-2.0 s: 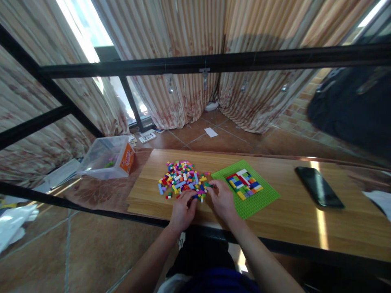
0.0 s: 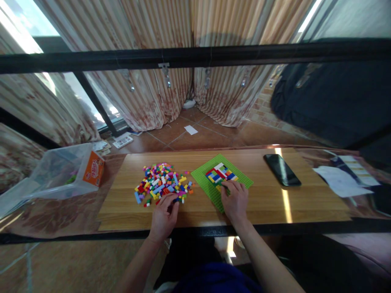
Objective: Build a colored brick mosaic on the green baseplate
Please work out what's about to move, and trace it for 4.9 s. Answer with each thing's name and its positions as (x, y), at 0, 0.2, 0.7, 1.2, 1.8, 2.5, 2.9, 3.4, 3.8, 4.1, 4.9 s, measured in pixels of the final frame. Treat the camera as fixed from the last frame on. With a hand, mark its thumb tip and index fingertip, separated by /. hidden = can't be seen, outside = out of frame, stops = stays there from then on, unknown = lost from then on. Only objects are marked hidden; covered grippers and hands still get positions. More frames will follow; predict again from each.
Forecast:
small dark brick: hidden hidden hidden hidden hidden hidden hidden (194, 191) (225, 194) (227, 187) (227, 185)
right hand: (223, 186)/(221, 185) (222, 186)/(220, 185) (222, 187)/(219, 185) (232, 181)/(232, 176) (223, 178)/(234, 171) (242, 177)/(242, 172) (197, 188)/(192, 187) (197, 192)/(192, 192) (227, 196)/(225, 196) (229, 190)/(227, 189) (229, 188)/(228, 186)

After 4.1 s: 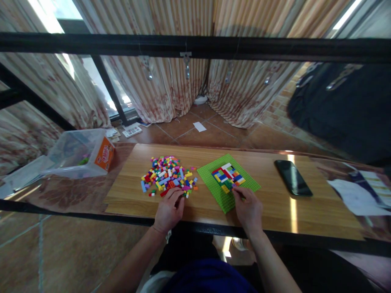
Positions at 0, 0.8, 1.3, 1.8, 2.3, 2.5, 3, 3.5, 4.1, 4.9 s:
small orange brick: (195, 188) (195, 188) (195, 188) (195, 188) (195, 188) (195, 188) (195, 189) (212, 195) (233, 190) (230, 190)
right hand: (235, 190)/(233, 190) (235, 188)/(234, 187) (234, 185)/(234, 184) (234, 185)/(234, 185) (223, 190)/(221, 188) (204, 195)/(199, 193) (196, 190)/(194, 190) (213, 197)/(211, 197) (235, 192)/(234, 192) (228, 189)/(231, 190)

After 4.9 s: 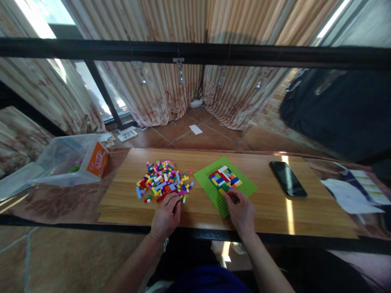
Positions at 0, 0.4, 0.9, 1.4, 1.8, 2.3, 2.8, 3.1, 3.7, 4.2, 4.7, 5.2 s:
small orange brick: (227, 193) (228, 192) (227, 192) hidden hidden hidden hidden (235, 192) stops
long light blue brick: hidden hidden hidden hidden hidden hidden hidden hidden (177, 179) (178, 184) (183, 189) (181, 202)
right hand: (225, 192)/(228, 193) (229, 192)/(228, 192) (228, 192)/(227, 193) (226, 190)/(230, 181) (226, 191)/(224, 179) (237, 190)/(227, 180) (223, 192)/(212, 186) (183, 184)/(176, 176) (178, 181)/(177, 180) (179, 186)/(175, 186) (186, 185)/(181, 183) (184, 201)/(181, 202)

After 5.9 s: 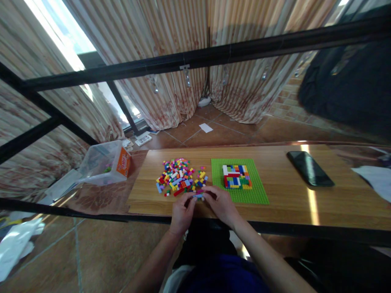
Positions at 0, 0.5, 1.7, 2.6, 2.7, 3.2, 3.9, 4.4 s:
long light blue brick: (198, 196) (238, 192) (243, 186) stops
left hand: (197, 199)/(198, 196) (205, 203)/(204, 194) (238, 200)/(240, 186) (239, 200)/(240, 186) (239, 200)/(240, 186) (239, 201)/(240, 187) (240, 202)/(241, 187) (238, 205)/(239, 186)
right hand: (205, 194)/(200, 191) (244, 194)/(240, 194) (250, 187)/(247, 186) (251, 184)/(249, 181) (251, 184)/(249, 181) (253, 181)/(248, 183) (251, 180)/(250, 186) (257, 179)/(254, 184)

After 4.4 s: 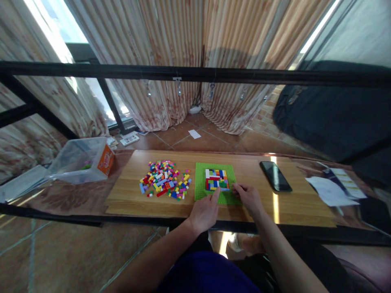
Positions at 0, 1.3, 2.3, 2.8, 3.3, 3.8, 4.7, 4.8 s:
yellow brick: hidden (184, 179) (184, 179) (183, 179) (180, 183) (176, 186) (176, 188) (177, 189)
left hand: (216, 207)/(218, 189) (135, 187)/(136, 182) (136, 187)/(137, 182) (134, 186)/(135, 182) (181, 186)/(183, 190) (180, 187)/(179, 193) (180, 190)/(181, 191) (181, 191)/(181, 192)
right hand: (234, 184)/(231, 188) (185, 178)/(184, 179) (184, 179)/(183, 180) (183, 178)/(182, 179) (183, 180)/(180, 177) (179, 183)/(178, 189) (179, 187)/(174, 190) (179, 188)/(175, 193)

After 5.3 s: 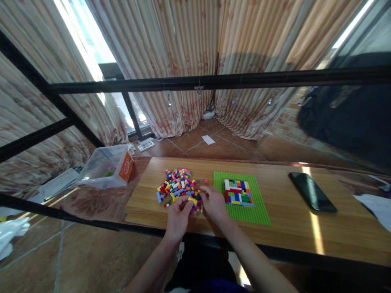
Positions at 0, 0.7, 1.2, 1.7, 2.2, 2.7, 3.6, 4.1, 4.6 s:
yellow brick: (192, 200) (243, 208) (246, 198) (245, 199) (247, 199) (247, 199) (245, 200) hidden hidden
left hand: (195, 200)/(192, 199) (240, 210)/(242, 208) (233, 209)/(239, 197) (234, 210)/(241, 199) (233, 210)/(242, 198) (234, 211)/(242, 199) (229, 216)/(235, 198) (219, 224)/(223, 211) (211, 211)/(214, 204)
right hand: (202, 193)/(197, 191) (249, 209)/(246, 205) (252, 200)/(249, 199) (250, 199)/(247, 199) (254, 198)/(250, 195) (252, 199)/(250, 196) (257, 194)/(255, 190) (227, 196)/(231, 185) (248, 197)/(241, 188)

